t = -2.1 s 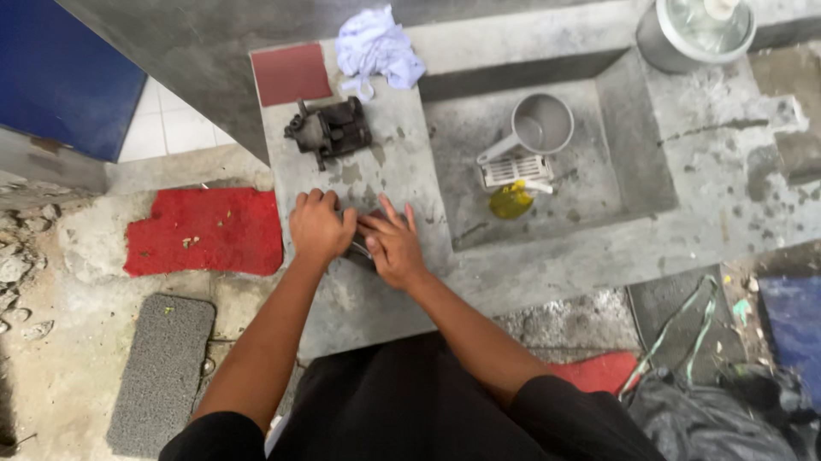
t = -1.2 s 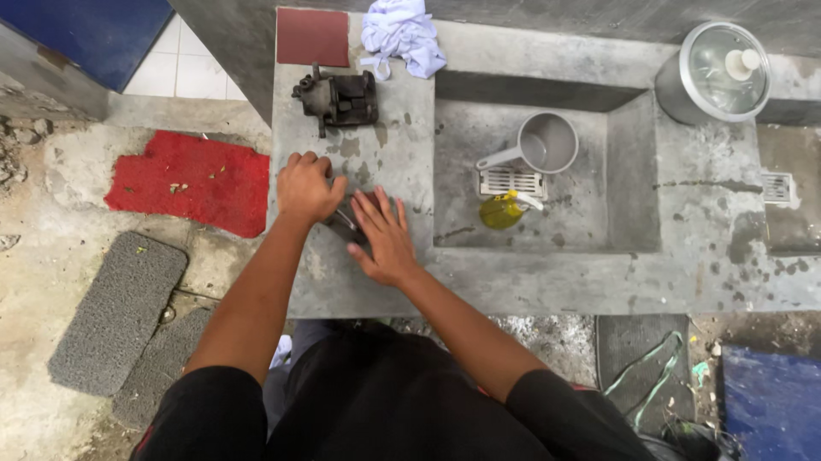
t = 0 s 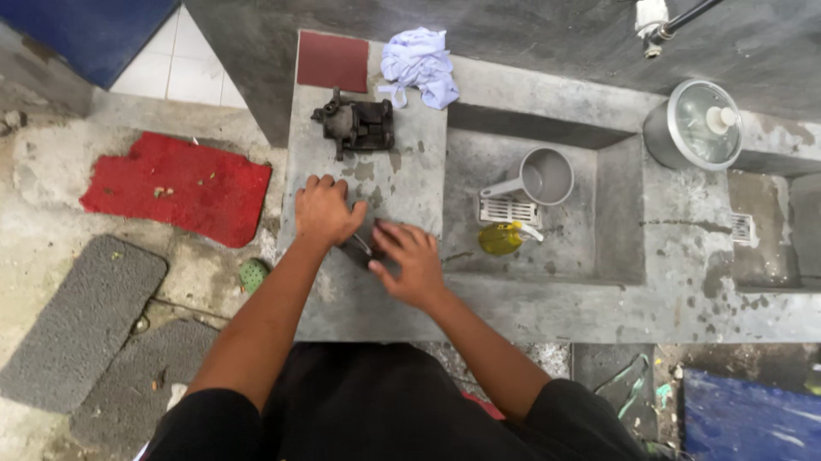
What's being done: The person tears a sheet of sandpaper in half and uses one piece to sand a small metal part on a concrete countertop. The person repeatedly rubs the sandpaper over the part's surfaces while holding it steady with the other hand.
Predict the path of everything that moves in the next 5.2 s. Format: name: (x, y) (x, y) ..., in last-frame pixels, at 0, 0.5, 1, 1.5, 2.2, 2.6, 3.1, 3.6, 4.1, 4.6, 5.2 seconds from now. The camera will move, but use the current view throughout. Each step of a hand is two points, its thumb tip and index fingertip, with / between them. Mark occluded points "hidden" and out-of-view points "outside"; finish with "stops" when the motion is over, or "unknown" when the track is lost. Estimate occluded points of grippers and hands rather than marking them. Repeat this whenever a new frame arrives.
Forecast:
small folded red-brown sandpaper piece: (385, 237) (431, 224) (428, 232) (392, 249) (386, 236) (390, 243) (389, 235) (396, 244) (388, 228) (396, 243) (396, 240)
right hand: (374, 265)/(381, 228) (427, 220)/(424, 210) (411, 226)/(424, 221) (384, 249)/(381, 233) stops

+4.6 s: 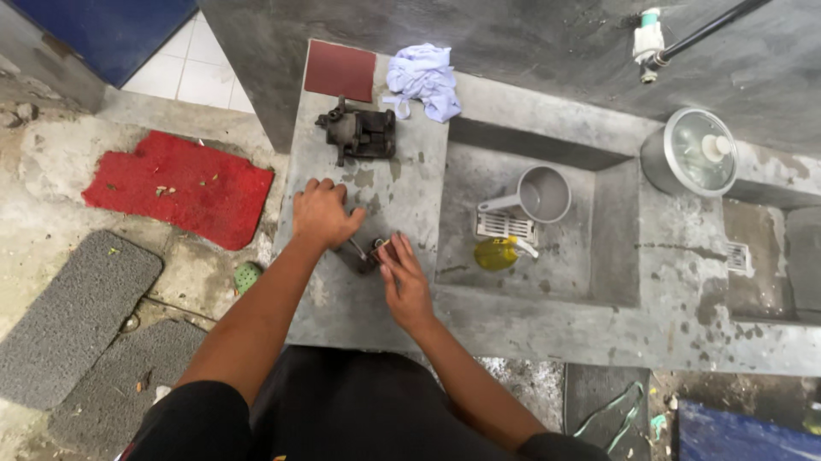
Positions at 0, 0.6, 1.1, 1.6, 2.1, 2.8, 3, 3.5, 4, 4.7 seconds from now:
small folded red-brown sandpaper piece: (389, 251) (388, 247) (383, 240) (388, 249) (386, 246) (386, 257) (386, 254) (384, 256) (379, 246) (373, 244)
right hand: (381, 257)/(376, 239) (381, 259)/(377, 241) (379, 255)/(374, 239) (380, 257)/(377, 240) (380, 256)/(376, 239) (376, 268)/(370, 248) (376, 266)/(370, 249) (374, 264)/(365, 248) stops

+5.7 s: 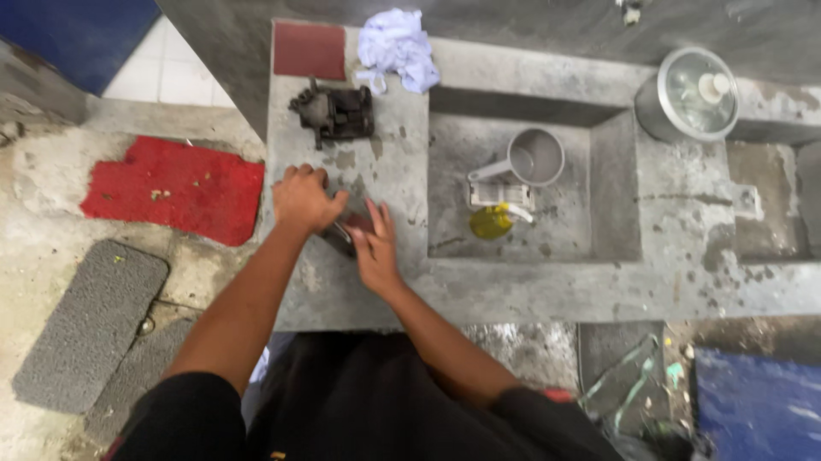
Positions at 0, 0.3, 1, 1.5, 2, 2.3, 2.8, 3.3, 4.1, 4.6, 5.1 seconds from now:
small folded red-brown sandpaper piece: (358, 225) (370, 233) (373, 235) (399, 214) (356, 224) (358, 225) (358, 226) (371, 239) (366, 230) (356, 220) (363, 231)
right hand: (358, 234)/(347, 232) (364, 234)/(348, 222) (380, 233)/(366, 218) (402, 213)/(393, 208) (355, 237)/(342, 224) stops

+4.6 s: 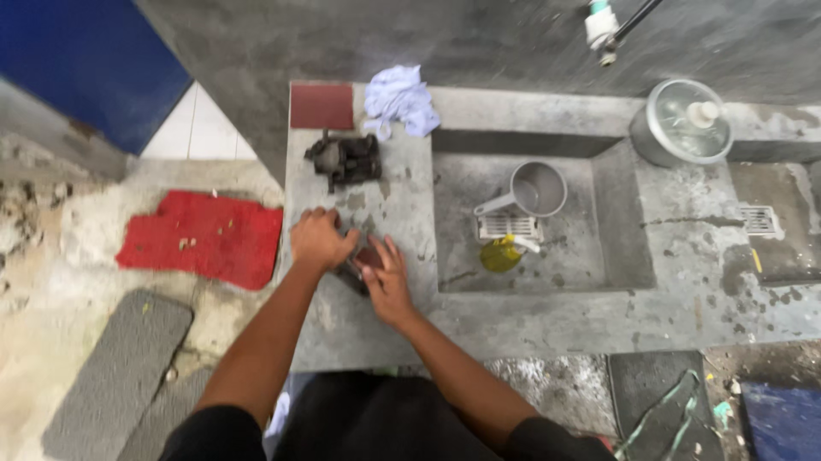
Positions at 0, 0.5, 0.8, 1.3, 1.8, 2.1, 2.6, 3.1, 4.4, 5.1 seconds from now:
small folded red-brown sandpaper piece: (369, 257) (376, 267) (367, 260) (378, 269) (376, 269) (382, 276) (374, 265) (372, 265) (365, 258) (360, 256)

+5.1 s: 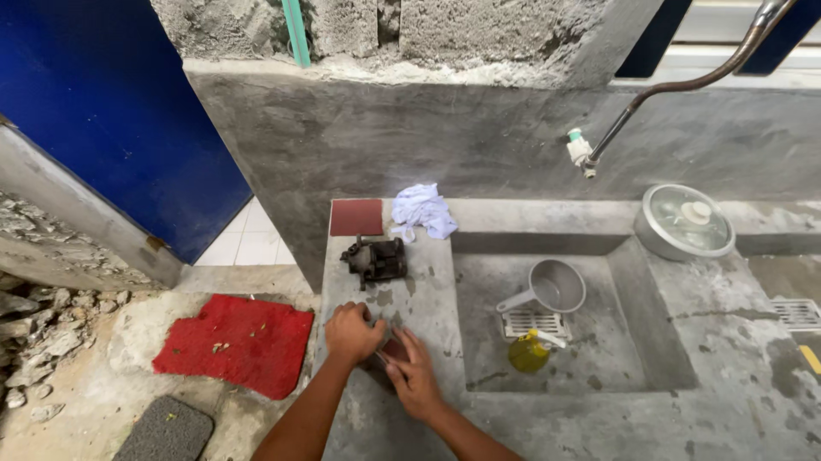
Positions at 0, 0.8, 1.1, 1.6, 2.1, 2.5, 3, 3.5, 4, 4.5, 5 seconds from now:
small folded red-brown sandpaper piece: (394, 350) (392, 351) (392, 350) (397, 354) (403, 360) (439, 350) (413, 363) (403, 354) (397, 349) (393, 340) (408, 348)
right hand: (391, 371)/(384, 357) (387, 368)/(381, 359) (385, 368)/(379, 353) (384, 383)/(382, 355) (387, 377)/(384, 353) (441, 355)/(433, 342) (403, 380)/(394, 362) (399, 370)/(387, 357) (399, 368)/(387, 355) (389, 352)/(377, 349) (419, 347)/(406, 334)

